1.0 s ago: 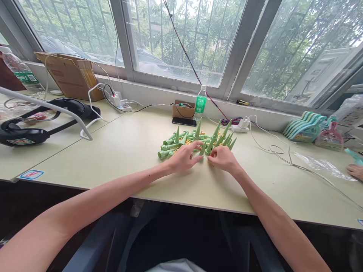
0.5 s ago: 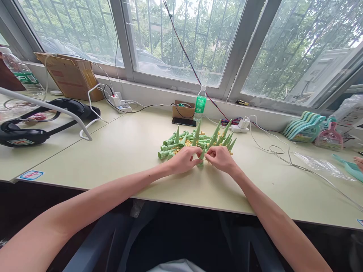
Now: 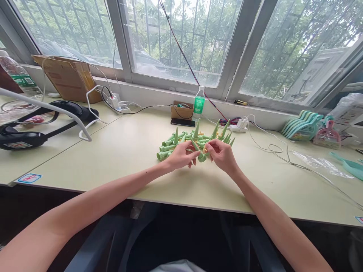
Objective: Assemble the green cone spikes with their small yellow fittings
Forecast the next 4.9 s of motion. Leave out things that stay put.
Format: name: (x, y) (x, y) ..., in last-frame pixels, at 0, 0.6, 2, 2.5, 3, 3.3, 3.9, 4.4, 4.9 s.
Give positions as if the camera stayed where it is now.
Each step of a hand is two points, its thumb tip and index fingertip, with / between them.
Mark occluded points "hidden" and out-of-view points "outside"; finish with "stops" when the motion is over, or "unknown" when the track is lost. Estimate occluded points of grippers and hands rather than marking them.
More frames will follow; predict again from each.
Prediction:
small yellow fitting: (205, 150) (204, 151) (202, 149) (200, 150) (199, 152) (199, 153) (199, 154) (199, 151) (197, 153)
left hand: (204, 153)/(199, 152) (206, 153)/(200, 152) (202, 148)/(194, 150) (199, 145)/(192, 148) (199, 146)/(193, 149) (200, 148)/(195, 152) (200, 151)/(194, 155) (201, 146)/(195, 151) (201, 145)/(194, 151)
right hand: (206, 145)/(206, 149) (205, 145)/(206, 150) (204, 149)/(206, 152) (200, 153)/(203, 152) (200, 153)/(204, 156) (200, 153)/(205, 159) (200, 153)/(210, 160) (200, 153)/(199, 151) (198, 157)/(197, 154)

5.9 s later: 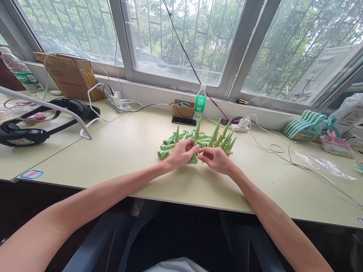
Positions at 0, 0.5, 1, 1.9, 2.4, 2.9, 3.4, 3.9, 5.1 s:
green cone spike: (194, 153) (195, 153) (196, 152) hidden hidden (204, 154) (201, 152) (202, 149) (204, 149)
small yellow fitting: (197, 153) (198, 154) (200, 154) (206, 150) stops
left hand: (201, 145)/(194, 151) (202, 146)/(195, 151) (202, 148)/(197, 150) (198, 141)/(198, 140) (200, 143)/(200, 146) (204, 149)/(202, 143) (203, 153)/(202, 144) (201, 142)/(198, 146) (203, 141)/(202, 159)
right hand: (198, 157)/(197, 157) (200, 156)/(200, 161) (201, 152)/(203, 162) (207, 143)/(209, 155) (207, 145)/(210, 156) (208, 144)/(211, 155) stops

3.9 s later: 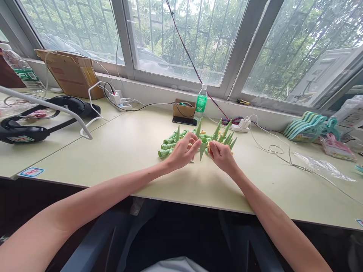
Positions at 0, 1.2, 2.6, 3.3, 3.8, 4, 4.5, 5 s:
green cone spike: (202, 149) (204, 149) (204, 143) (202, 147) (202, 149) (203, 150) (205, 155) (205, 156)
left hand: (202, 142)/(198, 145) (204, 141)/(203, 159) (205, 146)/(201, 145) (202, 141)/(195, 164) (203, 143)/(198, 163) (204, 145)/(198, 162) (206, 150)/(198, 159) (207, 152)/(198, 158)

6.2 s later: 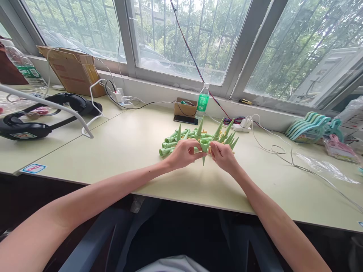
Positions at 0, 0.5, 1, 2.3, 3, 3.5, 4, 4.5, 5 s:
left hand: (208, 154)/(204, 154) (206, 153)/(203, 153) (207, 151)/(197, 157) (201, 137)/(204, 159) (202, 137)/(203, 161) (206, 141)/(206, 160) (207, 146)/(204, 159) (208, 149)/(203, 159) (209, 151)/(198, 158)

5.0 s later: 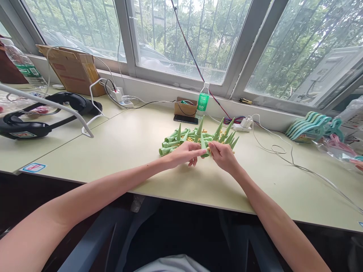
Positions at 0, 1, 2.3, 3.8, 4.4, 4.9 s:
left hand: (209, 151)/(198, 157) (210, 153)/(201, 157) (209, 153)/(199, 158) (208, 155)/(206, 154) (209, 151)/(206, 150) (207, 153)/(200, 154)

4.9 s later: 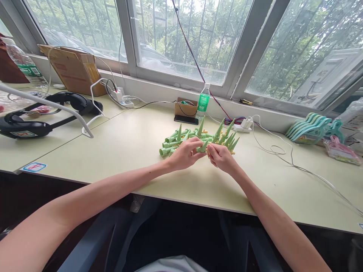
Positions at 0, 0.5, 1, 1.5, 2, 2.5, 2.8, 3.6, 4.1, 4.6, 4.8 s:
left hand: (207, 153)/(201, 155) (206, 149)/(203, 143) (207, 141)/(203, 144) (207, 149)/(203, 144) (206, 150)/(203, 143) (202, 135)/(198, 154) (203, 136)/(200, 159) (207, 143)/(203, 156) (207, 151)/(202, 151) stops

